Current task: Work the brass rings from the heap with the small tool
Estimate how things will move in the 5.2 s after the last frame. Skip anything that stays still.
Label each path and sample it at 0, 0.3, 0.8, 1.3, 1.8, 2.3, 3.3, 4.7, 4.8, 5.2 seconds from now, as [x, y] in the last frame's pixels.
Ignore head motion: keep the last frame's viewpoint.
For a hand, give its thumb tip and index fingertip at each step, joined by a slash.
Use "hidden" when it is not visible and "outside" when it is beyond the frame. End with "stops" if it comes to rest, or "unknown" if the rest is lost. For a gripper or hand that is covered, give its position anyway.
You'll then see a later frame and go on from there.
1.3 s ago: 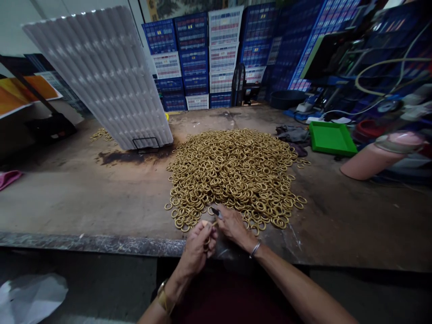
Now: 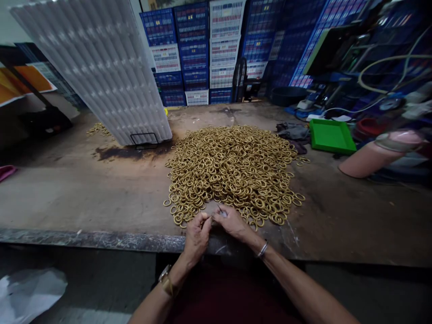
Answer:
small dark hand tool: [222, 212] [223, 207] [216, 220] [208, 201] [207, 197] [224, 211] [225, 216] [207, 212] [207, 212] [225, 215]
bunch of brass rings: [204, 233] [206, 233] [203, 235] [199, 238] [196, 236] [200, 237] [207, 242] [193, 250] [194, 249] [197, 244]
brass ring: hidden hidden hidden hidden hidden [215, 214] [211, 227] hidden hidden hidden
left hand: [212, 218]/[213, 225] [211, 217]/[212, 223] [211, 216]/[211, 225] [203, 219]/[205, 226] [201, 226]/[201, 223] [206, 219]/[206, 222] [212, 226]/[213, 234] [196, 230]/[199, 234] [198, 233]/[199, 232] [202, 228]/[201, 230]
right hand: [213, 215]/[217, 218] [215, 212]/[216, 216] [218, 224]/[215, 227] [206, 202]/[207, 197] [209, 198]/[209, 198] [219, 213]/[219, 216] [214, 220]/[216, 225] [208, 216]/[209, 212] [210, 217]/[209, 213] [220, 218]/[217, 215]

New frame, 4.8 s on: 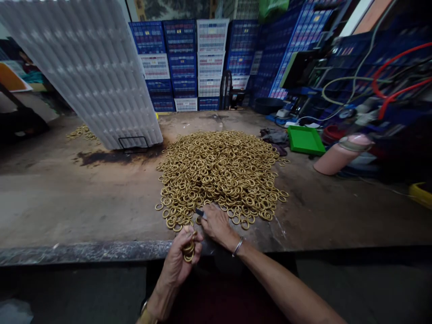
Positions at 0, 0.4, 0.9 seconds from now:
small dark hand tool: [200, 213] [218, 215] [226, 219]
bunch of brass rings: [189, 251] [192, 245] [202, 240]
brass ring: [200, 221] [208, 222] [214, 229]
left hand: [192, 234]/[193, 233] [196, 229]/[195, 231] [215, 231]/[216, 235]
right hand: [203, 219]/[202, 215] [214, 218]/[211, 216] [215, 224]/[215, 225]

